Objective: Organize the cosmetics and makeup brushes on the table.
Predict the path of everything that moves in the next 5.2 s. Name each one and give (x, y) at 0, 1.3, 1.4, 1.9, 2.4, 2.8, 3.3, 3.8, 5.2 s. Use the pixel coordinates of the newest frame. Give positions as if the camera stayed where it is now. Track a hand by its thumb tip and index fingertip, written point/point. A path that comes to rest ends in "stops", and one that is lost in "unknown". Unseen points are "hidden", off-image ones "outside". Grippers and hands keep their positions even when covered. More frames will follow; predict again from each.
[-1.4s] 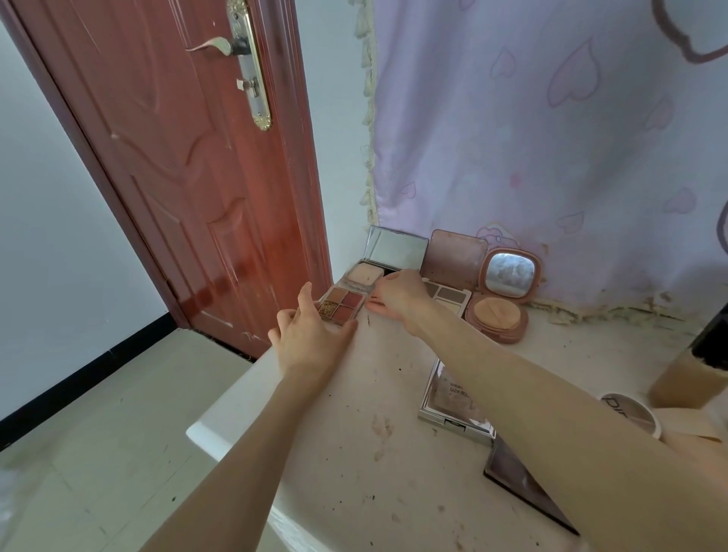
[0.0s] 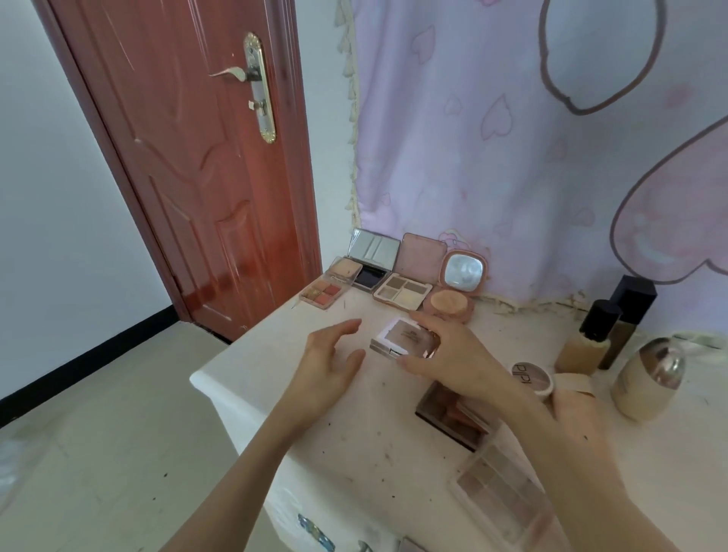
silver mirrored contour compact: (405, 340) (417, 303) (428, 295) (440, 303) (445, 307) (440, 301) (420, 306) (430, 308) (357, 297)
left hand: (361, 347)/(363, 315) (403, 318)/(431, 302) (409, 320)/(432, 303) (437, 325)/(452, 284) (442, 318)/(464, 283) (429, 265)/(448, 246) (433, 257)/(445, 240) (439, 320)/(407, 242) (347, 330)/(325, 280)
right hand: (394, 356)/(399, 309) (433, 304)/(430, 283) (450, 293)/(428, 286) (456, 291)/(428, 287) (471, 294)/(436, 288) (451, 301)/(418, 297) (414, 325)/(418, 289) (454, 293)/(419, 290) (391, 286)/(380, 287)

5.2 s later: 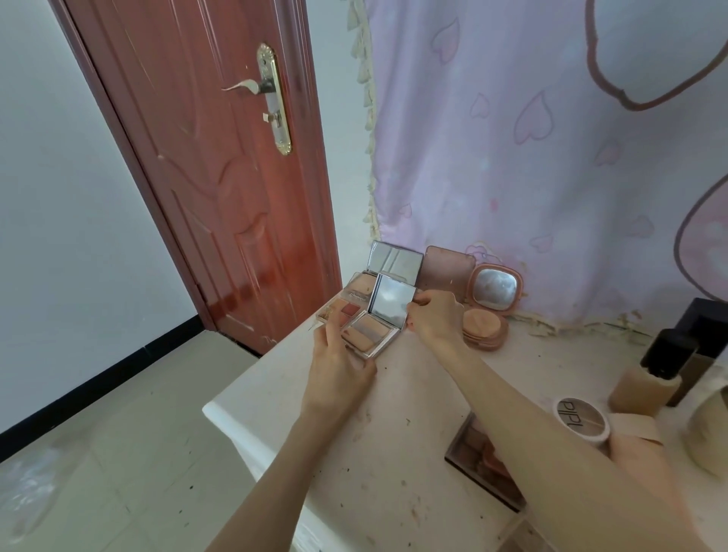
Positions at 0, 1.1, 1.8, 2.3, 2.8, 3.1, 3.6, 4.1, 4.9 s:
pink blush compact: (512, 466) (512, 466) (526, 457) (514, 432) (600, 443) (600, 456) (504, 404) (424, 358) (397, 353)
small clear square highlighter compact: (532, 467) (532, 467) (564, 457) (563, 474) (556, 482) stops
left hand: (367, 356)/(342, 302) (429, 412)/(435, 370) (505, 473)/(512, 430) (496, 448)/(499, 390) (580, 460)/(572, 387) (560, 421)/(571, 390) (493, 324)/(506, 332) (414, 370)/(382, 338) (404, 369)/(364, 340)
right hand: (415, 307)/(403, 307) (485, 398)/(477, 374) (544, 460)/(545, 423) (561, 492)/(561, 456) (601, 403)/(541, 408) (599, 407)/(540, 408) (512, 375)/(496, 372) (440, 325)/(433, 338) (430, 329)/(417, 335)

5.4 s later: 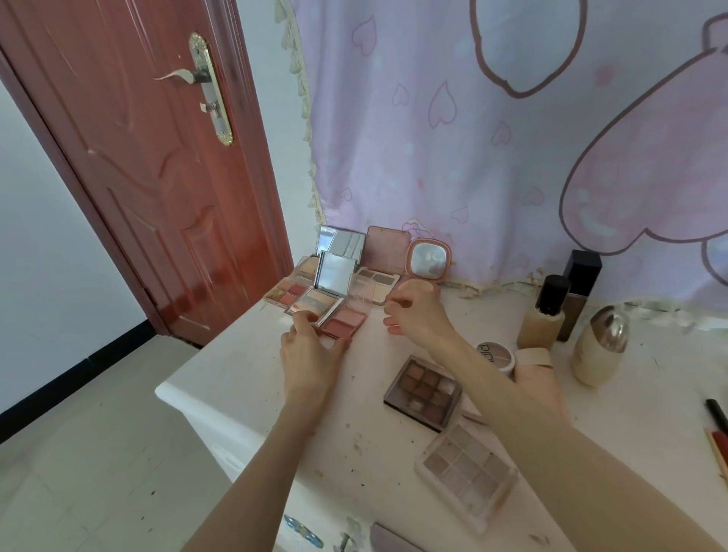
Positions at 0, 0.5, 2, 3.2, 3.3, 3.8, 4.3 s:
small clear square highlighter compact: (471, 406) (475, 403) (501, 375) (418, 338) (411, 330) (378, 329) (379, 326)
left hand: (345, 332)/(314, 316) (407, 372)/(416, 335) (509, 397)/(517, 340) (413, 285)/(419, 274) (383, 307)/(383, 292) (369, 356)/(379, 343) (379, 351)/(386, 335)
right hand: (390, 304)/(380, 303) (469, 403)/(460, 369) (517, 356)/(483, 366) (425, 314)/(420, 320) (422, 313)/(417, 312) (397, 310)/(396, 313) (407, 307)/(399, 310)

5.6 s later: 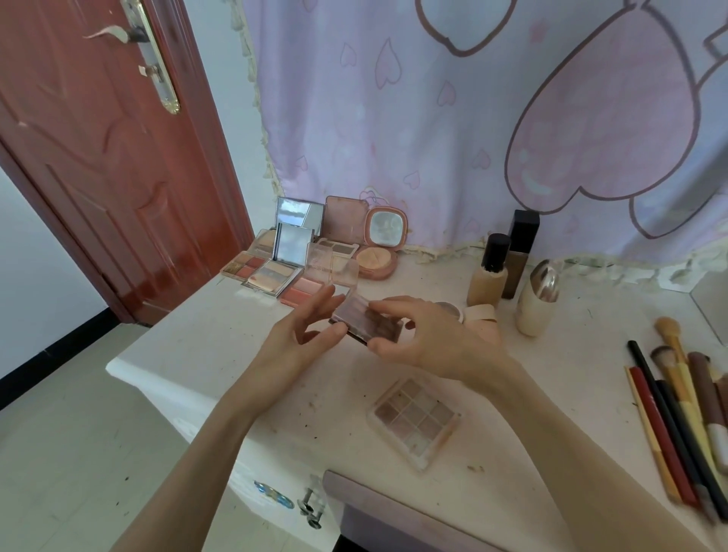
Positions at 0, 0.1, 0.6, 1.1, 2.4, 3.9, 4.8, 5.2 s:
dark brown nine-pan eyeshadow palette: (366, 319) (365, 319) (367, 310) (370, 319) (207, 322) (209, 305) stops
white nine-pan palette with clear lid: (414, 419) (414, 419) (414, 419) (414, 419) (414, 419) (414, 419) (402, 358) (422, 332)
left hand: (349, 325)/(341, 282) (356, 329)/(350, 283) (364, 316)/(355, 281) (355, 319)/(356, 287) (218, 339)/(171, 318) (369, 368)/(374, 348) (394, 402)/(399, 318) (414, 361)/(422, 291)
right hand: (365, 341)/(364, 321) (363, 343)/(355, 317) (385, 322)/(369, 294) (395, 301)/(377, 313) (254, 273)/(230, 273) (379, 304)/(364, 305) (438, 328)/(412, 338) (452, 320)/(412, 317)

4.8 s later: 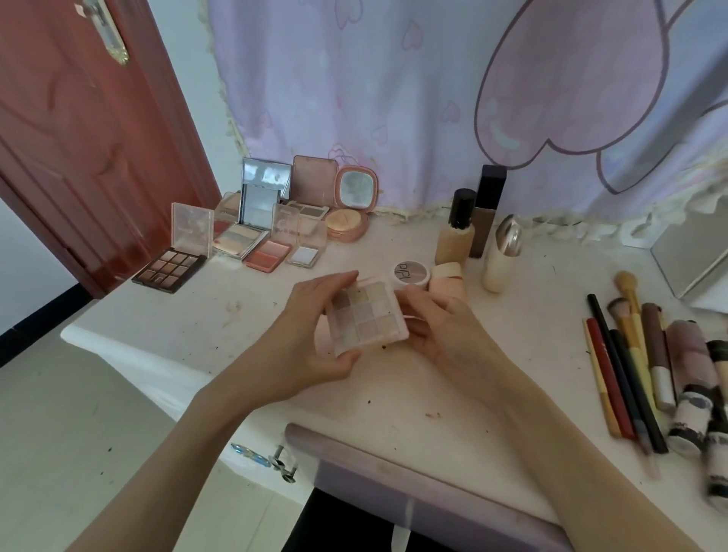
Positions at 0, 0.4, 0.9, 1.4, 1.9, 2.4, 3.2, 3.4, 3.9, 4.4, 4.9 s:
white nine-pan palette with clear lid: (365, 314) (382, 285) (383, 280) (391, 284) (382, 290) (338, 304) (227, 291) (215, 292) (203, 289) (202, 286) (198, 286)
left hand: (357, 357)/(359, 273) (374, 314)/(382, 245) (399, 321)/(383, 244) (398, 298)/(404, 266) (369, 306)/(388, 274) (313, 273)/(342, 268) (245, 312)/(174, 267) (238, 311)/(163, 277) (217, 304)/(160, 279) (215, 300)/(162, 279) (215, 297)/(164, 277)
right hand: (401, 284)/(375, 295) (410, 272)/(373, 271) (421, 262)/(377, 275) (396, 288)/(382, 262) (392, 296)/(379, 270) (349, 317)/(358, 264) (264, 255)/(262, 247) (255, 259)/(254, 253) (254, 257)/(246, 263) (237, 269)/(233, 254) (221, 278)/(227, 266)

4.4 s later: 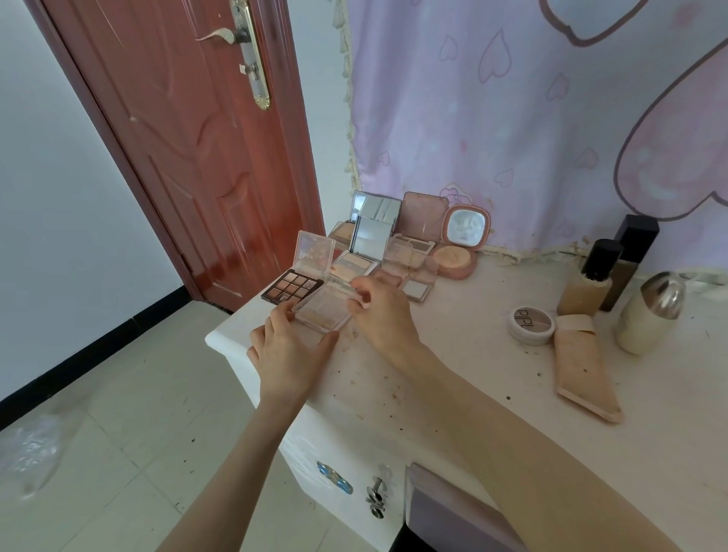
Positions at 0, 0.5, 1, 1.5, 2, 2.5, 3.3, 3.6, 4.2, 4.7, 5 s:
round white powder pot: (531, 328) (531, 328) (531, 328) (529, 322) (526, 317) (538, 316) (525, 322) (532, 322) (527, 325) (462, 330) (419, 316)
round clear lid with black lettering: (532, 321) (532, 321) (532, 321) (530, 315) (529, 310) (529, 312) (517, 319) (525, 319) (520, 317) (398, 328) (372, 338)
left hand: (333, 325)/(289, 300) (333, 322)/(291, 298) (329, 324)/(289, 300) (369, 333)/(343, 294) (480, 318)/(493, 279) (527, 327)/(525, 287) (514, 313)/(512, 289) (535, 333)/(530, 288) (521, 321)/(522, 285) (414, 338)/(390, 308) (384, 353)/(359, 315)
right hand: (354, 297)/(350, 283) (341, 305)/(344, 294) (379, 278)/(380, 269) (489, 304)/(489, 295) (516, 315)/(519, 291) (557, 293)/(521, 301) (540, 295)/(499, 310) (541, 292)/(508, 314) (539, 295)/(504, 310) (455, 332)/(462, 296) (408, 326)/(419, 287)

